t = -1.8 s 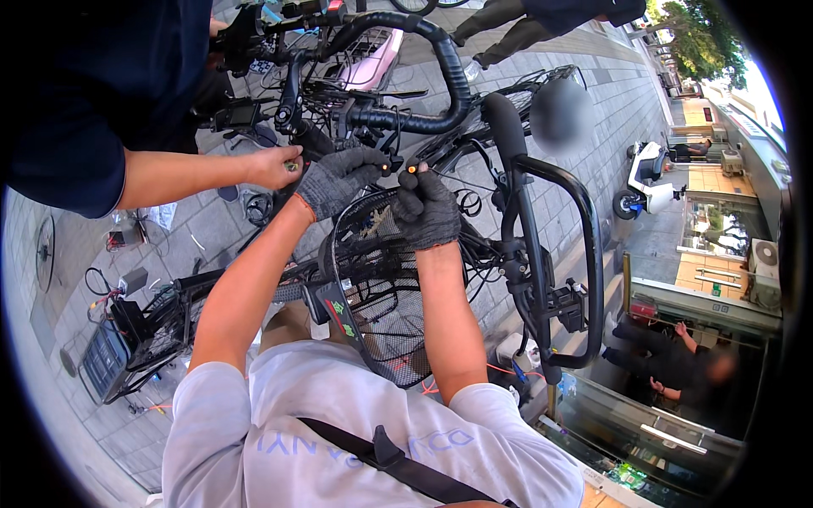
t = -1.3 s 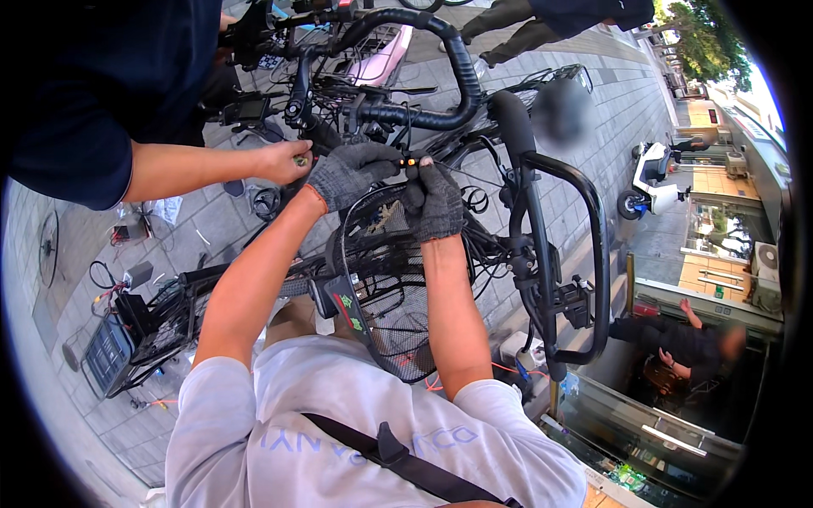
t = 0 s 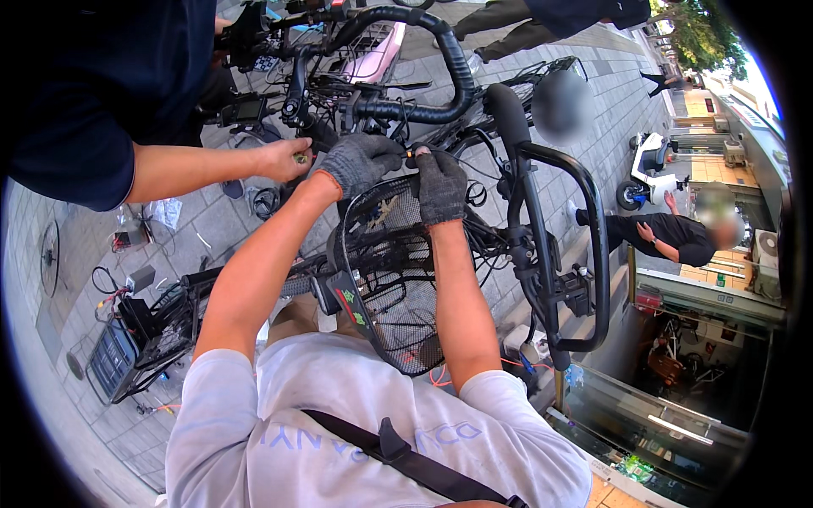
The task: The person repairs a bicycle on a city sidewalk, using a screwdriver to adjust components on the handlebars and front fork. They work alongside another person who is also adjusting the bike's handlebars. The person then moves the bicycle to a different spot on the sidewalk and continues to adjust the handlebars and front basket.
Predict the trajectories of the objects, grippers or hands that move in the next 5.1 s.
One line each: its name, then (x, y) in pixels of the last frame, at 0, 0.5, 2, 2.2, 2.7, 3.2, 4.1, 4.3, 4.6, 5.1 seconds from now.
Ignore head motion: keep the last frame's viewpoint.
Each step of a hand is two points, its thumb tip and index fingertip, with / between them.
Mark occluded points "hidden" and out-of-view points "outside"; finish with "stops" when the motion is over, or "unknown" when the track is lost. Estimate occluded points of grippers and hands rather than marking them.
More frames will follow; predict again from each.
black e-bike with wire basket and loop handlebar: (489, 241) (489, 241) (489, 241) (489, 241) (495, 247) (501, 265) (462, 274) (453, 247) (426, 278) (448, 274)
left hand: (397, 165)/(397, 155) (398, 165)/(395, 156) (403, 155)/(402, 148) (406, 149)/(408, 135) (311, 234)/(312, 225) (284, 291)/(288, 284) (150, 352)/(140, 348) (158, 318)/(139, 309) (160, 309)/(146, 301) (152, 302)/(142, 294)
right hand: (421, 152)/(417, 152) (420, 153)/(413, 158) (423, 145)/(413, 152) (437, 143)/(427, 157) (457, 163)/(450, 168) (456, 286)/(443, 279) (448, 342)/(444, 332) (452, 334)/(454, 334) (398, 348)/(408, 329) (410, 331)/(417, 321)

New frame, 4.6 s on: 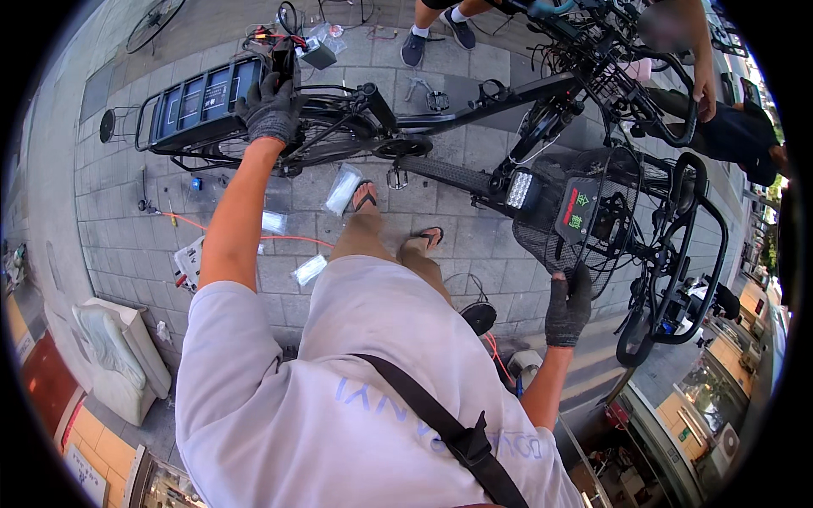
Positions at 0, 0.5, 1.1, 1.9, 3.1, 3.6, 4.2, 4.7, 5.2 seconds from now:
black e-bike with wire basket and loop handlebar: (635, 229) (632, 241) (644, 242) (673, 256) (648, 215) (646, 226) (670, 268) (693, 284) (716, 243)
left hand: (304, 97)/(291, 80) (303, 83)/(295, 69) (303, 83)/(293, 68) (303, 77)/(292, 71) (300, 82)/(287, 81) (308, 77)/(294, 68) (644, 330)/(663, 296) (664, 121)/(653, 108) (612, 101)/(607, 93)
right hand: (569, 274)/(575, 266) (571, 269)/(572, 266) (583, 263)/(596, 255) (639, 241)/(666, 233) (711, 257)/(705, 267) (711, 262)/(708, 262) (710, 262)/(716, 242) (709, 270)/(717, 248) (701, 285)/(712, 260)

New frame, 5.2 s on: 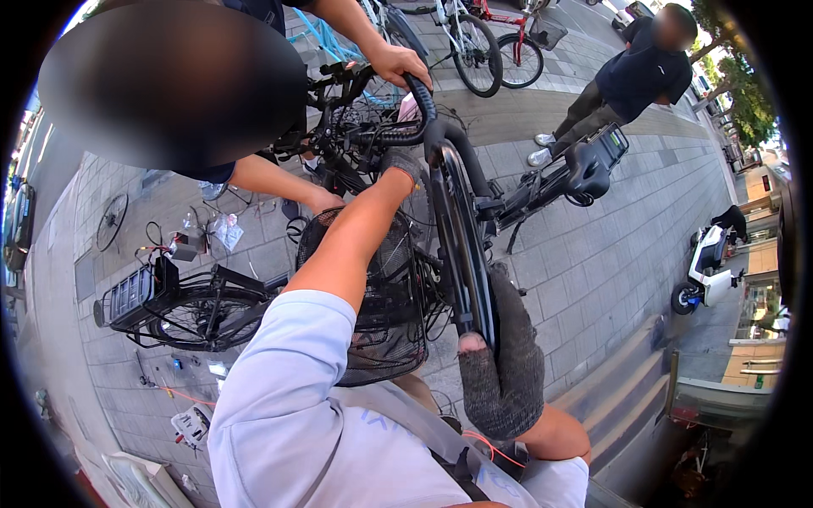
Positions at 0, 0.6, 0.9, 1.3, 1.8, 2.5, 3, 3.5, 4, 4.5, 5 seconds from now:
black e-bike with wire basket and loop handlebar: (451, 260) (461, 228) (453, 248) (430, 269) (440, 283) (518, 371) (542, 348) (533, 308) (558, 337) stops
left hand: (412, 165)/(408, 160) (405, 163)/(405, 158) (414, 160)/(418, 153) (403, 165)/(407, 154) (398, 175)/(404, 163) (475, 378)/(443, 342) (467, 390)/(437, 361) (464, 414)/(426, 404) (491, 416)/(470, 419) stops
right hand: (470, 340)/(500, 280) (462, 343)/(492, 286) (466, 344)/(496, 287) (471, 336)/(498, 277) (470, 330)/(496, 274) (563, 224)/(539, 211) (514, 208)/(509, 184) (500, 211)/(461, 173) (500, 203)/(459, 174) (494, 208)/(459, 178) (489, 208)/(462, 181)

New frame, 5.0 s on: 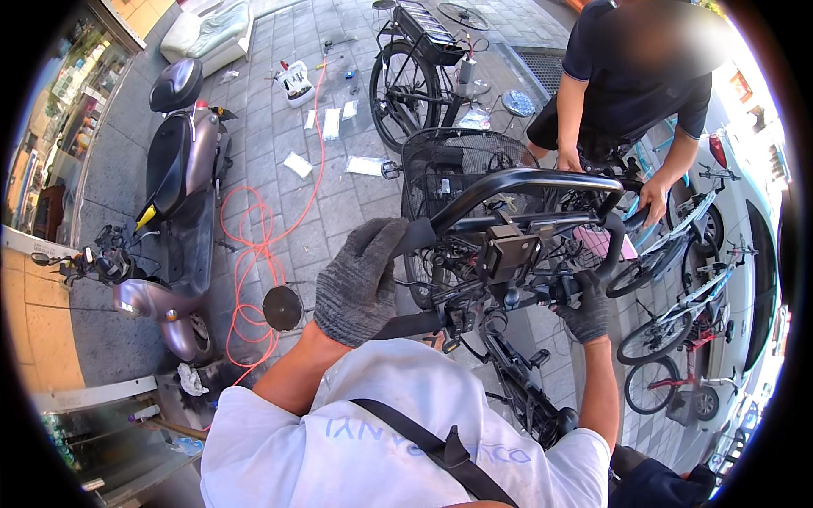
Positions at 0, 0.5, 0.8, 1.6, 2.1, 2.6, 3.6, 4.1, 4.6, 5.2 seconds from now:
black e-bike with wire basket and loop handlebar: (493, 305) (508, 303) (505, 307) (505, 300) (497, 297) (496, 298) (488, 289) stops
left hand: (384, 267)/(402, 224) (377, 263)/(396, 221) (373, 262)/(392, 219) (372, 259)/(392, 218) (362, 259)/(380, 219) (364, 256)/(381, 216) (352, 255)/(365, 213) (354, 252)/(359, 210) (355, 259)/(364, 217) (354, 259)/(360, 216)
right hand: (556, 311)/(579, 276) (552, 311)/(578, 275) (551, 311)/(576, 275) (554, 313)/(577, 274) (633, 268)/(673, 258) (613, 263)/(636, 252) (623, 260)/(616, 245) (610, 195)/(599, 182) (598, 194)/(592, 186) (656, 225)/(652, 210)

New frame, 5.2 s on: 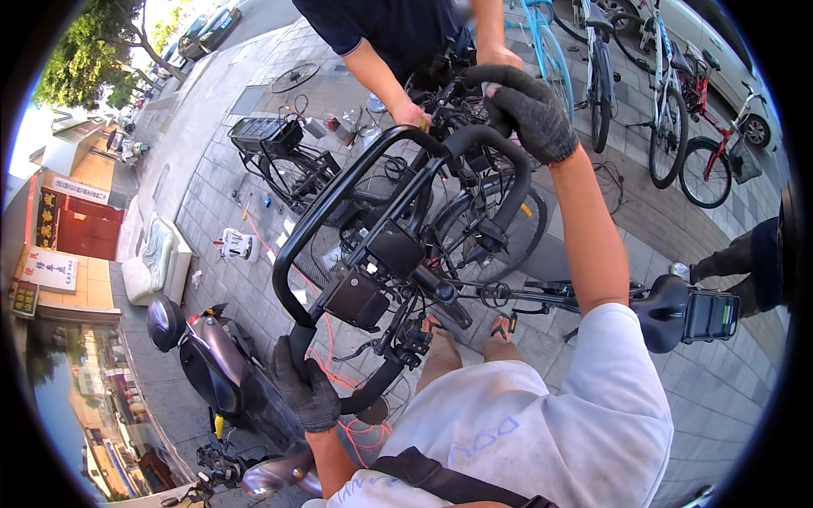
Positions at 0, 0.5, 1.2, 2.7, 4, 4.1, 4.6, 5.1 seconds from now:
black e-bike with wire basket and loop handlebar: (442, 292) (442, 290) (440, 294) (442, 260) stops
left hand: (306, 367)/(281, 343) (306, 365)/(277, 338) (308, 367)/(283, 344) (426, 174)/(432, 160) (482, 146)/(480, 124) (478, 149)/(477, 128) (464, 150)/(466, 138) (459, 161)/(462, 153)
right hand: (492, 96)/(476, 88) (511, 183)/(507, 187) (480, 199)/(481, 191) (460, 196)/(463, 190) (467, 160)/(470, 158) (459, 161)/(463, 159) (458, 164)/(457, 158) (465, 166)/(465, 161)

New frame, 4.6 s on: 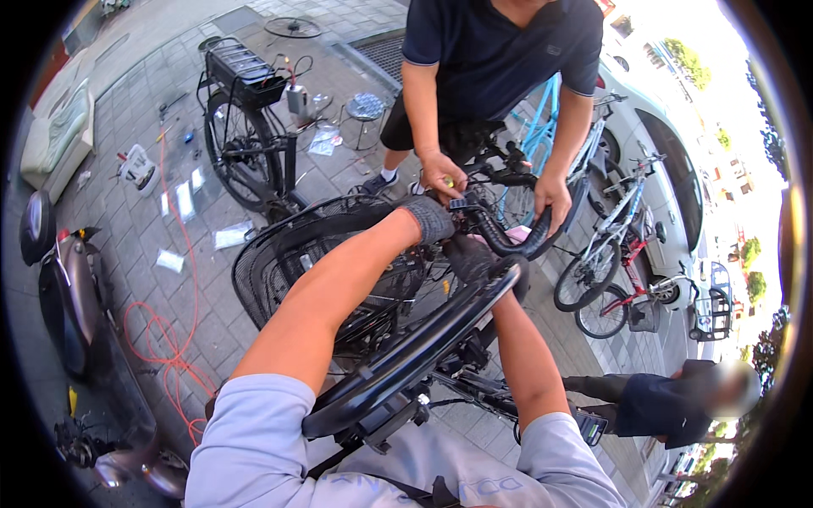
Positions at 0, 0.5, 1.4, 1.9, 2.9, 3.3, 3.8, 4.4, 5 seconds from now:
black e-bike with wire basket and loop handlebar: (426, 356) (426, 356) (426, 356) (426, 356) (424, 374) (415, 372) (410, 372) (411, 370) (424, 367)
left hand: (446, 227)/(452, 216) (443, 241)/(447, 233) (443, 234)/(448, 221) (443, 230)/(455, 218) (430, 236)/(439, 236) (420, 238)/(427, 231) (424, 244)/(424, 238) stops
right hand: (448, 250)/(448, 241) (451, 253)/(451, 246) (454, 254)/(448, 244) (456, 253)/(452, 246) (500, 349)/(471, 339) (501, 337)/(472, 330) (503, 334)/(469, 327) (495, 330)/(474, 325) (497, 324)/(473, 324)

